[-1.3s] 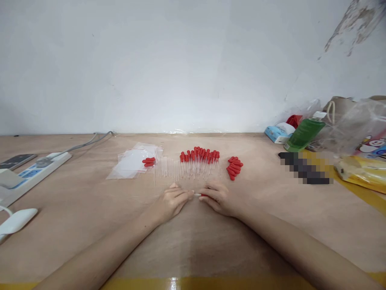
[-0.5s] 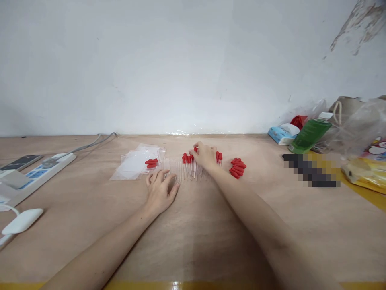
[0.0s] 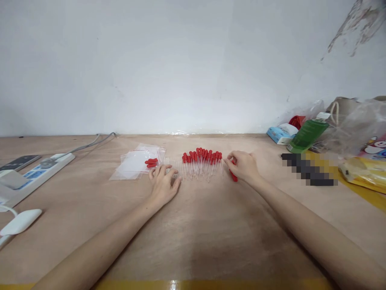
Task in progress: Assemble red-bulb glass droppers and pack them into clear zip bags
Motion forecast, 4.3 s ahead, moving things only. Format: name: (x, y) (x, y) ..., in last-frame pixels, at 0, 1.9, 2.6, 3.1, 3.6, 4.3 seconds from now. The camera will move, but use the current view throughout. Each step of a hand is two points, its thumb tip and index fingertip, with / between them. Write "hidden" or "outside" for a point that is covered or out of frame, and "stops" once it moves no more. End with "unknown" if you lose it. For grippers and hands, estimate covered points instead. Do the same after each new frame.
red rubber bulb: hidden (231, 159) (209, 185) (211, 189) (212, 192) (211, 189)
clear glass tube: hidden (178, 164) (194, 184) (197, 189) stops
left hand: (179, 177)/(178, 174) (177, 166)/(176, 170) (184, 188)/(193, 183) (188, 193)/(200, 186) (189, 195)/(201, 189) (196, 196)/(204, 189)
right hand: (227, 159)/(229, 161) (235, 161)/(235, 164) (211, 188)/(207, 186) (209, 191)/(205, 190) (209, 195)/(206, 194) (209, 192)/(204, 187)

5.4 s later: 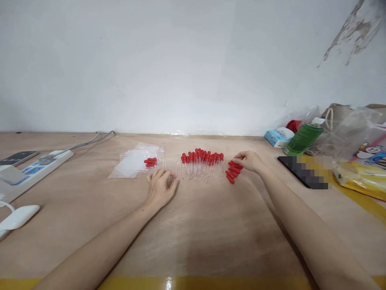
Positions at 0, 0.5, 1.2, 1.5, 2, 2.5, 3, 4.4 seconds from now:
red rubber bulb: (236, 162) (234, 161) (204, 180) (205, 180) stops
clear glass tube: hidden hidden hidden (178, 168) (188, 179) (191, 180) (192, 182) (195, 183)
left hand: (176, 179)/(175, 178) (172, 175)/(170, 170) (179, 167)/(172, 167) (178, 167)/(172, 167) (184, 181)/(187, 181) (185, 184)/(191, 182) (186, 185)/(191, 184) (193, 190)/(197, 183)
right hand: (233, 160)/(233, 160) (235, 164)/(233, 164) (204, 182)/(201, 179) (206, 181)/(202, 176) (206, 180)/(201, 178) (205, 182)/(201, 180) (205, 183)/(199, 181) (202, 182)/(199, 175)

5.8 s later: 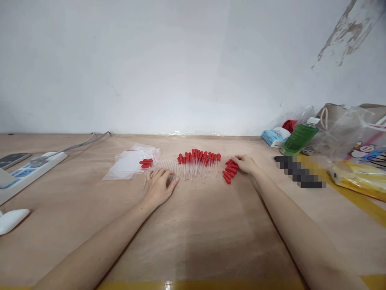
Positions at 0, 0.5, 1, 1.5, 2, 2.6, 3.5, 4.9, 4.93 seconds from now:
red rubber bulb: (231, 162) (231, 162) (230, 162) (230, 155) (206, 179) (202, 187) (201, 193) (218, 153) (218, 153)
clear glass tube: hidden hidden hidden (174, 161) (187, 184) (189, 186) (190, 193) (217, 166) (217, 166)
left hand: (177, 179)/(175, 176) (177, 172)/(173, 171) (179, 169)/(173, 167) (174, 164)/(171, 166) (181, 187)/(187, 185) (183, 190)/(189, 186) (184, 195)/(194, 192) (183, 188)/(185, 183) (183, 188)/(186, 185)
right hand: (232, 159)/(230, 160) (230, 160)/(231, 159) (229, 160)/(232, 158) (234, 152)/(236, 153) (205, 180)/(204, 176) (199, 191)/(196, 187) (198, 197)/(195, 195) (224, 150)/(224, 150) (226, 150)/(226, 152)

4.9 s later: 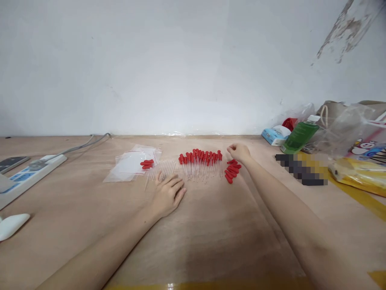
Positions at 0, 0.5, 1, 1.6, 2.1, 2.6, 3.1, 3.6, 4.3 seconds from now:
red rubber bulb: hidden (233, 164) (232, 161) (207, 182) (203, 188) (203, 193) (203, 192) (229, 147) hidden
clear glass tube: hidden (178, 188) (178, 185) (185, 185) (190, 187) (192, 192) (192, 193) (222, 163) hidden
left hand: (185, 189)/(187, 185) (186, 190)/(175, 190) (178, 186)/(175, 189) (182, 186)/(187, 185) (184, 191)/(192, 187) (186, 196)/(196, 191) (192, 195)/(198, 192) (195, 199)/(201, 193) (195, 200)/(201, 193)
right hand: (227, 150)/(227, 151) (228, 163)/(230, 161) (227, 161)/(231, 160) (207, 185)/(202, 183) (201, 191)/(197, 189) (201, 196)/(198, 195) (200, 194)/(196, 193) (223, 148)/(223, 146) (242, 150)/(241, 151)

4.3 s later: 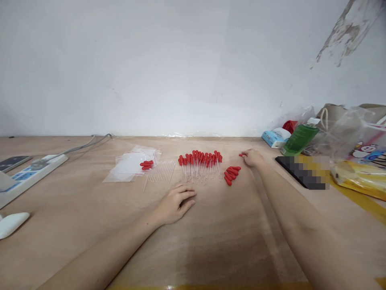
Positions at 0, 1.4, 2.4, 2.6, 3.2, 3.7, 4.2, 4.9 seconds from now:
red rubber bulb: (242, 155) (211, 187) (211, 193) (211, 195) (208, 199) (221, 158) (219, 148) hidden
clear glass tube: hidden (177, 183) (195, 194) (196, 195) (195, 199) (221, 177) (219, 164) hidden
left hand: (194, 201)/(200, 195) (174, 184)/(171, 187) (188, 197)/(196, 193) (187, 197)/(197, 194) (192, 201)/(198, 200) (194, 202)/(200, 195) (194, 202)/(200, 195) (169, 177)/(167, 169)
right hand: (242, 152)/(241, 153) (209, 190)/(208, 189) (206, 197)/(201, 194) (207, 198)/(203, 197) (203, 203)/(199, 200) (220, 155)/(218, 153) (215, 146)/(217, 146) (235, 164)/(233, 168)

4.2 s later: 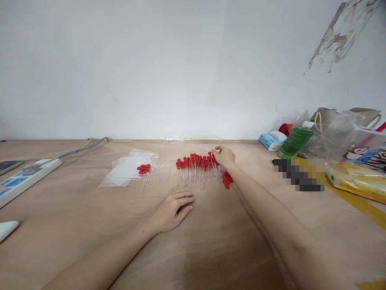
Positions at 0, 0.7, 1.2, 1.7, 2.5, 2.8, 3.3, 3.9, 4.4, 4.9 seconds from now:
red rubber bulb: (234, 172) (234, 172) (234, 166) (226, 174) (206, 193) (206, 194) (206, 198) (204, 202) (210, 187) (212, 148)
clear glass tube: hidden hidden hidden (176, 186) (189, 193) (192, 195) (192, 198) (192, 203) (198, 196) (210, 165)
left hand: (191, 207)/(198, 200) (167, 181)/(164, 173) (171, 186)/(174, 182) (178, 191)/(172, 190) (182, 196)/(186, 194) (183, 198)/(188, 195) (182, 202)/(191, 198) (187, 205)/(194, 202) (191, 208)/(196, 198) (191, 209)/(199, 201)
right hand: (213, 149)/(214, 149) (232, 167)/(231, 171) (236, 164)/(232, 166) unknown

